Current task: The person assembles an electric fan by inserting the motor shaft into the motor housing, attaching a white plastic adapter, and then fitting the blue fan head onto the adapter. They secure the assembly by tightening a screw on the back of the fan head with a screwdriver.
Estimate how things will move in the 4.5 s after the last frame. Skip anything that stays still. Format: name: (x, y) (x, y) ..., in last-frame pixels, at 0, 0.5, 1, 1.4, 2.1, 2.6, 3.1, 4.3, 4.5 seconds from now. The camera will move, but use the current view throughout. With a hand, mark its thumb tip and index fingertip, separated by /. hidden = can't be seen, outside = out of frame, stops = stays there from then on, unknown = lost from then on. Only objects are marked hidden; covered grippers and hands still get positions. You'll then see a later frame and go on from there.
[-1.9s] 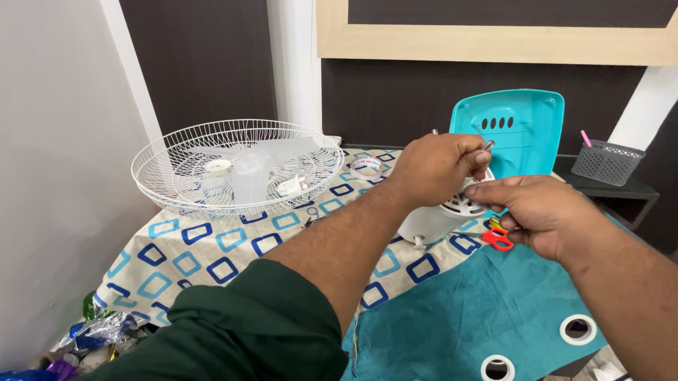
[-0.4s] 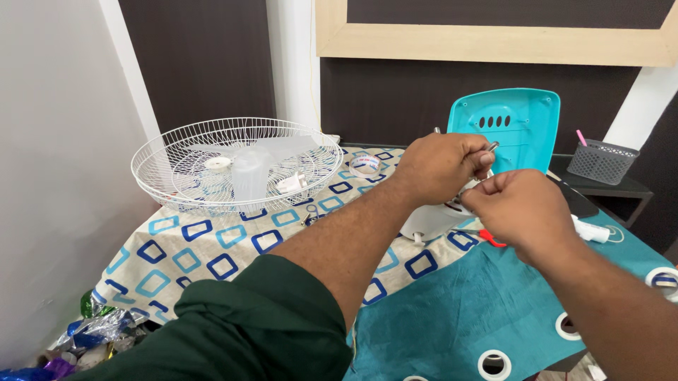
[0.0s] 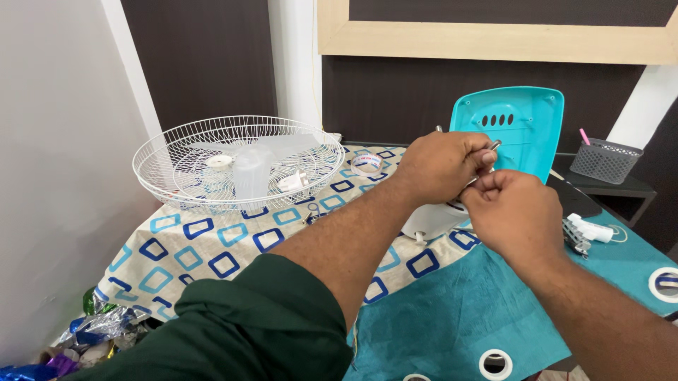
white fan motor housing: (439, 214) (440, 211) (439, 208) (437, 204) (434, 206) (433, 207) (432, 206) (434, 199) (434, 198)
yellow-handled screwdriver: (515, 232) (515, 232) (515, 232) (515, 232) (515, 232) (515, 232) (515, 232) (513, 228) (533, 201)
left hand: (495, 153)/(483, 167) (490, 150)/(480, 165) (482, 148)/(474, 164) (477, 140)/(471, 155) (474, 137)/(467, 156) (473, 136)/(467, 154) (468, 135)/(465, 150) (464, 131)/(461, 151) (464, 130)/(461, 152)
right hand: (469, 195)/(473, 198) (460, 187)/(471, 196) (461, 185)/(468, 193) (463, 182)/(471, 190) (456, 178)/(467, 180) (458, 174)/(465, 177) (457, 176)/(468, 175) (517, 240)/(523, 238) (528, 214)/(543, 211)

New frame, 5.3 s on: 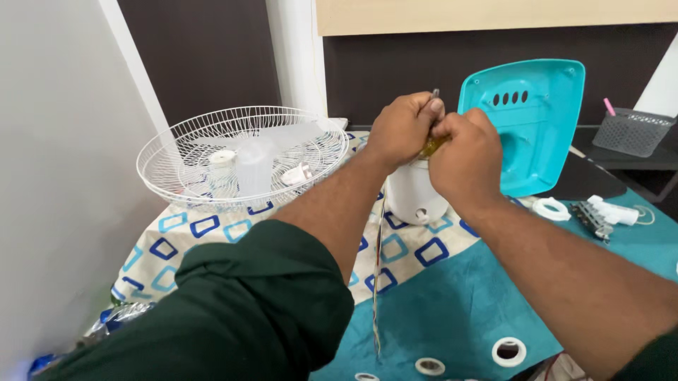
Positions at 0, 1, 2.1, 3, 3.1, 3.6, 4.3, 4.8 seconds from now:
yellow-handled screwdriver: (434, 145) (490, 118) (477, 99) (446, 106) (451, 107) (455, 107) (457, 102) (449, 105)
left hand: (436, 102)/(435, 121) (442, 104)/(444, 125) (453, 109)/(448, 133) stops
right hand: (445, 137)/(439, 135) (495, 127)/(497, 120) (478, 88)/(512, 55) (455, 87)/(450, 63) (451, 81)/(459, 59) (452, 75)/(473, 67) (474, 88)/(480, 65) (461, 87)/(461, 61)

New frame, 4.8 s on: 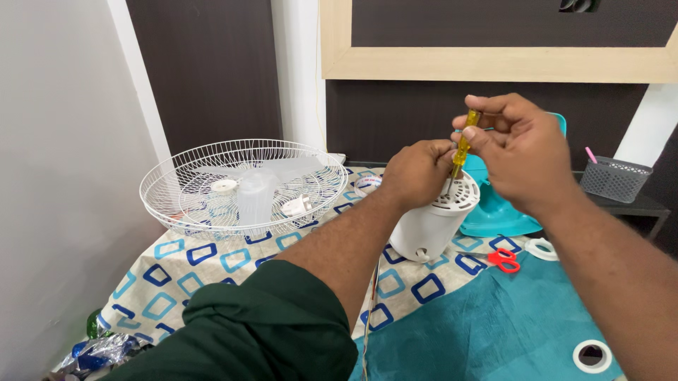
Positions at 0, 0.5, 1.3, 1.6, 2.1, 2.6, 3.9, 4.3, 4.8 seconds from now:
right hand: (469, 130)/(469, 106) (469, 138)/(467, 113) (466, 119)/(489, 107) (464, 140)/(475, 117) (466, 129)/(461, 102) (468, 126)/(490, 113) (465, 126)/(470, 102) (462, 130)/(476, 105) (466, 136)/(486, 107)

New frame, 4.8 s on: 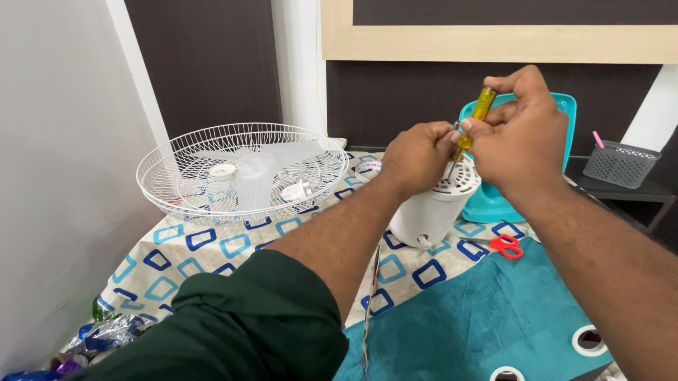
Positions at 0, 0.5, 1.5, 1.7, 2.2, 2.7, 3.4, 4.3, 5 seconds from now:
white fan motor housing: (434, 205) (428, 206) (435, 198) (438, 199) (441, 199) (440, 200) (442, 209) (452, 210) (451, 209)
yellow-handled screwdriver: (470, 131) (518, 147) (492, 169) (508, 135) (497, 126) (486, 125) (478, 125) (485, 130) (489, 128)
left hand: (457, 134)/(455, 150) (447, 134)/(448, 154) (443, 179)/(425, 148) (444, 180)/(425, 151) (443, 181)/(426, 153) (443, 180)/(424, 153) (452, 151)/(452, 150) (471, 156)/(468, 155) (471, 156)/(465, 158)
right hand: (469, 120)/(490, 89) (532, 130)/(574, 112) (511, 155)/(516, 151) (526, 121)/(557, 102) (506, 112)/(537, 78) (494, 113)/(504, 77) (483, 116)/(486, 73) (465, 116)/(490, 88) (480, 118)/(505, 80)

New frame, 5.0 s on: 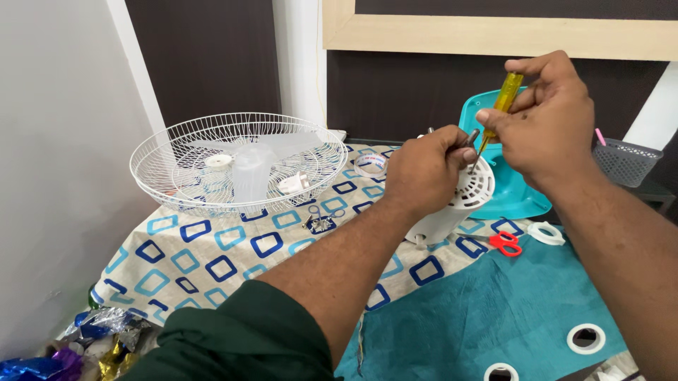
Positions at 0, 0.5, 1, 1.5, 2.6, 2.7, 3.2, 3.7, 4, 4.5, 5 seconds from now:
yellow-handled screwdriver: (494, 122) (497, 122) (498, 121) (488, 119) (510, 146) (513, 137) (495, 119) (478, 113) stops
left hand: (475, 149)/(469, 152) (464, 149)/(461, 150) (468, 148)/(463, 150) (467, 146)/(461, 148) (471, 183)/(421, 125) (471, 188)/(420, 128) (478, 200)/(428, 134) (477, 197)/(429, 132) stops
right hand: (485, 111)/(512, 72) (486, 113)/(529, 74) (482, 114)/(528, 74) (486, 124)/(513, 72) (509, 137)/(558, 123) (509, 131)/(563, 106) (480, 121)/(529, 75) (475, 120)/(501, 64) (476, 121)/(502, 53) (475, 116)/(499, 52) (473, 115)/(504, 56)

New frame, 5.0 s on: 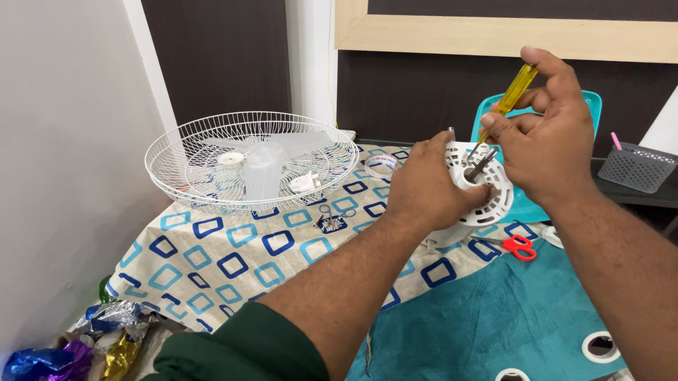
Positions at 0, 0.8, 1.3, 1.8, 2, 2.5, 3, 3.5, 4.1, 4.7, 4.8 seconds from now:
yellow-handled screwdriver: (499, 112) (489, 109) (537, 115) (535, 138) (517, 133) (513, 132) (538, 139) (500, 113) (487, 129) (471, 127) (470, 125)
left hand: (491, 197)/(444, 132) (492, 199)/(445, 133) (490, 192)/(441, 133) (489, 194)/(439, 134) (488, 195)/(437, 136) (482, 189)/(431, 135) (471, 239)/(434, 133) (480, 239)/(432, 129) stops
right hand: (492, 117)/(527, 57) (477, 119)/(506, 58) (523, 113)/(582, 67) (519, 141)/(573, 83) (511, 143)/(543, 82) (501, 134)/(534, 86) (536, 137)/(589, 88) (491, 111)/(541, 60) (473, 123)/(522, 82) (463, 124)/(495, 77) (471, 127)/(493, 81)

